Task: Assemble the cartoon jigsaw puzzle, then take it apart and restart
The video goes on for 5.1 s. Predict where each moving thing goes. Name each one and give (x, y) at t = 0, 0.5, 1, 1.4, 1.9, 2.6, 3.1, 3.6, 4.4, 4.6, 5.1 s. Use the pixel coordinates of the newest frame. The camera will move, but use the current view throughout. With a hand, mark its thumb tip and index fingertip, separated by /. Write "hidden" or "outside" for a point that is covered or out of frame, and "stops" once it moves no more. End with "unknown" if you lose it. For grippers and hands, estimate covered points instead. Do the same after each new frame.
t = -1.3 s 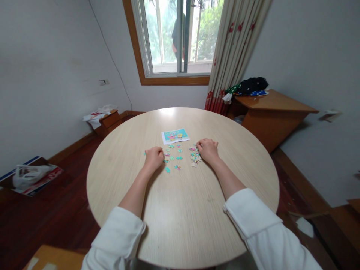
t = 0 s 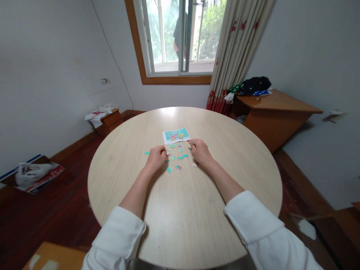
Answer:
teal puzzle piece: hidden (174, 153) (152, 152) (144, 156) stops
left hand: (163, 153)/(167, 157) (177, 152)/(178, 156) (149, 147)/(150, 152) (144, 152)/(142, 156) (144, 153)/(140, 155) (155, 146)/(153, 149) (181, 164)/(185, 161) (176, 158)/(177, 163) stops
right hand: (190, 143)/(185, 142) (179, 156)/(169, 146) (206, 144)/(201, 141) (201, 146)/(202, 146) (205, 142)/(206, 144) (205, 144)/(206, 144) (207, 145)/(208, 146) (207, 145)/(207, 144) (210, 140)/(207, 140) (212, 140)/(209, 138) (209, 139)/(206, 139)

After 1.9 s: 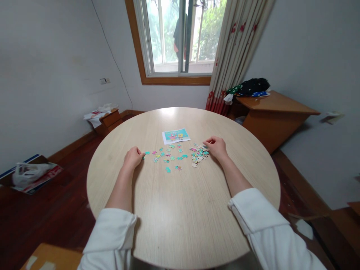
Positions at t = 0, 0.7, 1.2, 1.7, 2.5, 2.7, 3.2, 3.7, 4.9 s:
left hand: (144, 154)/(140, 156) (154, 146)/(152, 150) (180, 165)/(184, 161) (175, 159)/(177, 163) (174, 158)/(177, 160) stops
right hand: (204, 142)/(205, 144) (204, 144)/(205, 145) (206, 146)/(206, 146) (206, 145)/(206, 144) (209, 141)/(206, 140) (211, 141)/(208, 138) (208, 139)/(205, 139) (203, 143)/(204, 145) (199, 148)/(198, 147)

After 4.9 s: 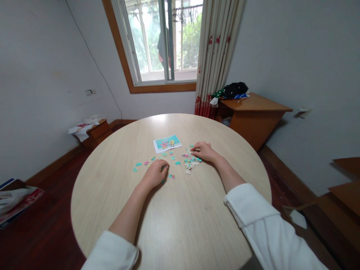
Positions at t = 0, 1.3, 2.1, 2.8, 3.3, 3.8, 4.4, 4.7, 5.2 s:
left hand: (167, 166)/(170, 168) (167, 166)/(170, 168) (167, 166)/(170, 168) (167, 166)/(170, 169) (178, 169)/(181, 166) (183, 173)/(185, 176) (180, 175)/(182, 178) (183, 176)/(183, 179) (182, 177)/(183, 179)
right hand: (191, 153)/(191, 153) (184, 156)/(185, 155) (184, 156)/(183, 155) (185, 150)/(184, 152) (194, 162)/(191, 158) (200, 156)/(197, 156) (209, 148)/(208, 148) (208, 149)/(208, 148) (208, 152)/(207, 153)

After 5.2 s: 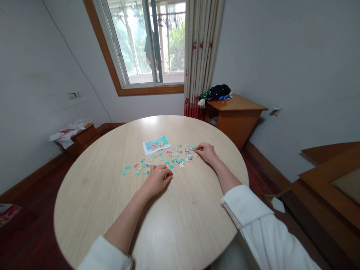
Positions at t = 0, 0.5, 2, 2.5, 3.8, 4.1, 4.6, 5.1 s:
multicolored puzzle piece: hidden hidden (142, 158) (126, 157) (115, 162) (109, 167) stops
left hand: (171, 176)/(173, 178) (173, 177)/(173, 178) (141, 158)/(143, 157) (126, 156)/(127, 155) (117, 161)/(118, 162) (158, 165)/(159, 166) (166, 174)/(168, 174) (166, 173)/(166, 172)
right hand: (195, 150)/(195, 151) (195, 155)/(196, 155) (194, 157)/(189, 155) (188, 154)/(187, 155) (191, 147)/(191, 152) (184, 153)/(181, 152) (191, 164)/(188, 162) (186, 157)/(186, 159)

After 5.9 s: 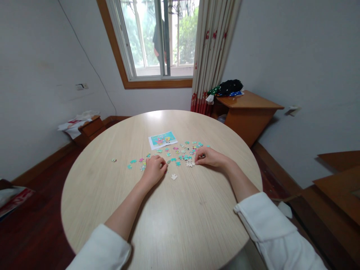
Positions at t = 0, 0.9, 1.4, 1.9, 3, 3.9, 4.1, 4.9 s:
left hand: (165, 163)/(166, 168) (166, 163)/(166, 164) (167, 163)/(169, 165) (176, 170)/(173, 171) (174, 174)/(171, 179) stops
right hand: (195, 163)/(196, 164) (198, 167)/(203, 167) (187, 169)/(186, 167) (187, 167)/(185, 166) (185, 168)/(190, 170) (192, 156)/(194, 162) (192, 161)/(199, 163) (185, 158)/(184, 157)

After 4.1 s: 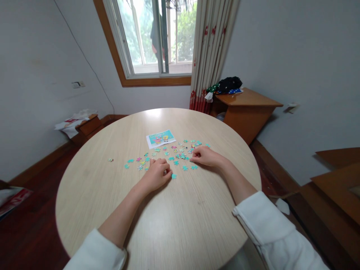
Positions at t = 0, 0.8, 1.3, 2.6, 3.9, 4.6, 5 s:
light teal puzzle piece: hidden (183, 154) (185, 151) (212, 142) stops
teal puzzle piece: hidden hidden hidden hidden (185, 146) (199, 138) (199, 137)
left hand: (171, 171)/(169, 177) (172, 171)/(169, 177) (172, 171)/(169, 177) (171, 169)/(168, 176) (170, 169)/(167, 175) (167, 165)/(165, 171) (159, 160)/(160, 163)
right hand: (191, 159)/(198, 162) (184, 157)/(182, 155) (185, 152)/(186, 156) (212, 141)/(214, 144) (187, 147)/(183, 147) (200, 136)/(200, 139) (179, 156)/(177, 154)

